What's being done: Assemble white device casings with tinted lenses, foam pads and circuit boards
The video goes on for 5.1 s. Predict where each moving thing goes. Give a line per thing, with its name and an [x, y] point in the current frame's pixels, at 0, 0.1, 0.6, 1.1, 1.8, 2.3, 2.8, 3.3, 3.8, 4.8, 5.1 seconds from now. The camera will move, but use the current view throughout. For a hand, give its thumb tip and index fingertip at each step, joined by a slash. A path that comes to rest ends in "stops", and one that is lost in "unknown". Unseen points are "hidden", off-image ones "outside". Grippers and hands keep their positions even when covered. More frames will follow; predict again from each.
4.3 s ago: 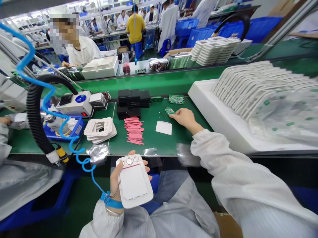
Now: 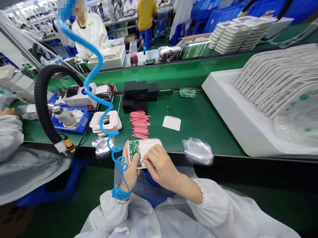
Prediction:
white device casing with screen: [145, 153] [145, 153] [145, 161] [145, 155] [137, 151] [137, 151] [137, 151] [148, 159] [149, 159] [155, 158] [170, 163]
green circuit board: [135, 152] [135, 152] [137, 157] hidden hidden hidden hidden hidden hidden hidden [152, 147]
clear protective film: hidden hidden hidden hidden hidden [158, 176] [161, 163] [148, 154] [149, 155] [153, 155] hidden
left hand: [138, 153]/[130, 141] [139, 153]/[130, 141] [139, 157]/[137, 145] [133, 158]/[148, 157] [136, 157]/[135, 153] [135, 157]/[135, 153] [136, 157]/[135, 154] [145, 166]/[145, 160] [146, 166]/[146, 160] [146, 166]/[147, 157] [145, 164]/[161, 158]
right hand: [145, 159]/[146, 166] [145, 159]/[146, 166] [149, 161]/[146, 168] [149, 165]/[148, 169] [152, 171]/[156, 177] [163, 168]/[163, 171] [170, 161]/[171, 164] [154, 150]/[155, 150] [156, 150]/[155, 150] [172, 141]/[170, 152] [178, 154]/[184, 161]

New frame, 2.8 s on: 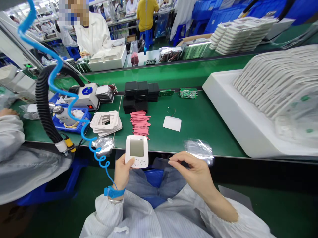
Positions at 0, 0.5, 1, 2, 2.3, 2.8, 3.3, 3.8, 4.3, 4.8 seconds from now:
white device casing with screen: [137, 151] [148, 159] [149, 159] [155, 158] [170, 163] [180, 66] [155, 64] stops
green circuit board: hidden hidden hidden hidden [152, 147] [180, 58] [153, 61] stops
clear protective film: [161, 163] [148, 154] [149, 155] [153, 155] hidden hidden hidden hidden hidden hidden
dark tinted lens: hidden hidden hidden hidden hidden hidden hidden [138, 103] [141, 149] [153, 161]
left hand: [136, 158]/[135, 155] [145, 166]/[145, 160] [146, 166]/[146, 160] [146, 166]/[147, 158] [145, 164]/[161, 158] [127, 134]/[125, 126] [130, 133]/[130, 131] [129, 133]/[129, 132] [138, 151]/[140, 138] [152, 169]/[152, 148]
right hand: [170, 161]/[171, 164] [154, 150]/[155, 150] [156, 150]/[155, 150] [172, 142]/[170, 152] [178, 155]/[184, 162] [184, 74]/[181, 77] [167, 73]/[166, 73] [142, 106]/[139, 105] [145, 152]/[141, 140] [146, 153]/[145, 148]

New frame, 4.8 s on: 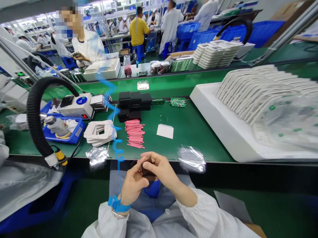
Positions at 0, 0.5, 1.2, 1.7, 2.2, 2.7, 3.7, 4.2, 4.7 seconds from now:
dark tinted lens: [148, 171] [148, 170] [150, 170] [148, 166] [132, 162] [148, 170] [151, 169] [145, 167] [155, 161]
clear protective film: hidden hidden hidden hidden hidden hidden hidden [136, 163] [91, 155]
left hand: [148, 180]/[147, 158] [141, 178]/[142, 157] [147, 180]/[146, 158] [146, 174]/[143, 155] [132, 169]/[128, 148] [139, 162]/[139, 158] [141, 164]/[146, 156] [135, 164]/[139, 166] [91, 152]/[84, 149]
right hand: [142, 164]/[141, 158] [155, 158]/[155, 161] [156, 158]/[157, 163] [150, 163]/[152, 164] [155, 156]/[155, 151] [154, 181]/[139, 164] [153, 179]/[139, 162] [147, 175]/[138, 160] [155, 164]/[149, 154]

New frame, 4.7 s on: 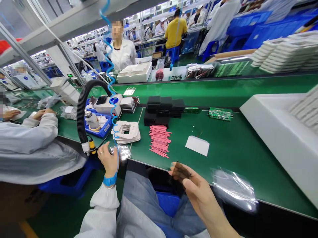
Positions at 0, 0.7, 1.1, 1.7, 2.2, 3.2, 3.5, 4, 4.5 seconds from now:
dark tinted lens: [182, 174] [192, 191] [189, 205] [164, 169] [164, 168] [160, 170] [163, 169] [163, 168] [158, 167]
white device casing frame: [125, 130] [152, 152] [153, 173] [159, 165] [162, 167] [161, 167] [162, 166] [162, 166] [157, 164]
left hand: [115, 147]/[110, 142] [155, 173]/[159, 165] [146, 186]/[153, 151] [152, 174]/[165, 153] [153, 171]/[170, 159] [144, 158]/[172, 163] [148, 163]/[171, 160] [153, 171]/[167, 156] [144, 164]/[170, 163]
right hand: [182, 177]/[174, 164] [205, 189]/[176, 171] [208, 215]/[169, 186] [158, 173]/[169, 155] [156, 171]/[169, 160] [198, 147]/[201, 142] [174, 159]/[178, 152] [155, 166]/[167, 157] [194, 152]/[202, 139]

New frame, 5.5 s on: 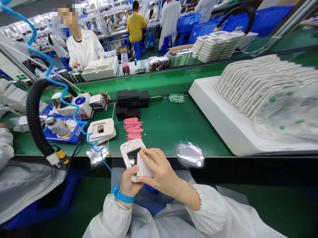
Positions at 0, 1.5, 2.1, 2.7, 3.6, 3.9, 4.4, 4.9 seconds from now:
dark tinted lens: [134, 159] hidden [44, 216] [63, 187] [53, 196] [68, 177] [43, 209] [77, 189]
white device casing frame: [135, 159] hidden [42, 216] [61, 186] [51, 196] [66, 176] [41, 209] [76, 188]
white square pad with wire: [145, 165] hidden [70, 181] [78, 181] [62, 176] [78, 183] [69, 177] [88, 194]
right hand: [136, 178]/[137, 154] [118, 234]/[89, 202] [83, 169]/[70, 179] [91, 171]/[79, 180] [76, 165]/[64, 172] [90, 172]/[79, 182] [82, 169]/[72, 176] [100, 181]/[90, 194]

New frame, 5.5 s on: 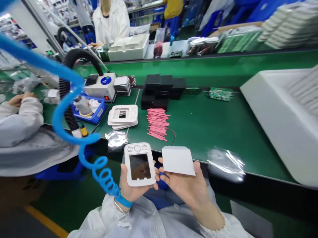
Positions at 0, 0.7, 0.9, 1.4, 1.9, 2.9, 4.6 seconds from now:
dark tinted lens: [140, 167] [148, 161] hidden hidden hidden hidden hidden
white device casing frame: [140, 164] [151, 160] [154, 161] [154, 160] [150, 165] [132, 167] [115, 178]
white square pad with wire: [178, 161] [165, 164] [155, 162] [155, 163] [150, 169] [133, 170] [116, 181]
pink foam strip: hidden hidden hidden hidden hidden [154, 135] [110, 169]
left hand: [123, 163]/[153, 163] [136, 154]/[160, 156] [139, 153]/[160, 155] [138, 153]/[158, 150] [127, 169]/[166, 160] [112, 156]/[139, 143] [97, 162]/[113, 151]
right hand: [192, 160]/[167, 156] [167, 183]/[166, 156] [159, 176]/[155, 158] [159, 170]/[156, 156] [180, 145]/[173, 143] [160, 136]/[159, 139] [118, 166]/[117, 171]

